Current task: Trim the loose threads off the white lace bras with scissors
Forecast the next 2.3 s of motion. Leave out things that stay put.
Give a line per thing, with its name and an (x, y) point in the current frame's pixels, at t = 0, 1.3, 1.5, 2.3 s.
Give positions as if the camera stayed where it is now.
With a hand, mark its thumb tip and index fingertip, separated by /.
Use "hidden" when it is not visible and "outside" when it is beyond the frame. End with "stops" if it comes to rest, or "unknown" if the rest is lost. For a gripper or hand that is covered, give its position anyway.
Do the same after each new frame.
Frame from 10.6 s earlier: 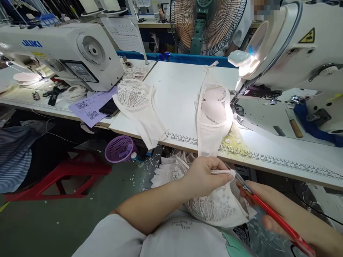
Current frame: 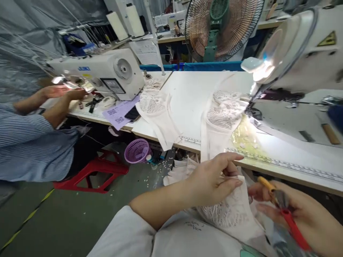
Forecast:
red and yellow handled scissors: (282, 207) hidden hidden (266, 202)
white lace bra: (228, 207) (229, 193) (228, 194) (224, 199)
left hand: (239, 184)/(244, 160) (244, 175)/(236, 176) (243, 175)/(234, 176) (241, 177)/(231, 177)

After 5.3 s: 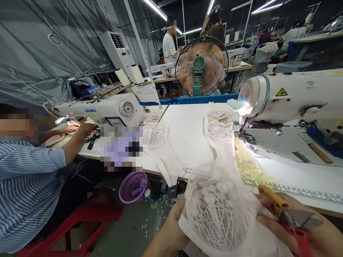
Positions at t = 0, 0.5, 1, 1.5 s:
white lace bra: (225, 214) (216, 220) (223, 245) (251, 253)
left hand: (202, 209)/(208, 198) (184, 218)/(193, 202) (193, 225)/(189, 236) (230, 223)/(232, 217)

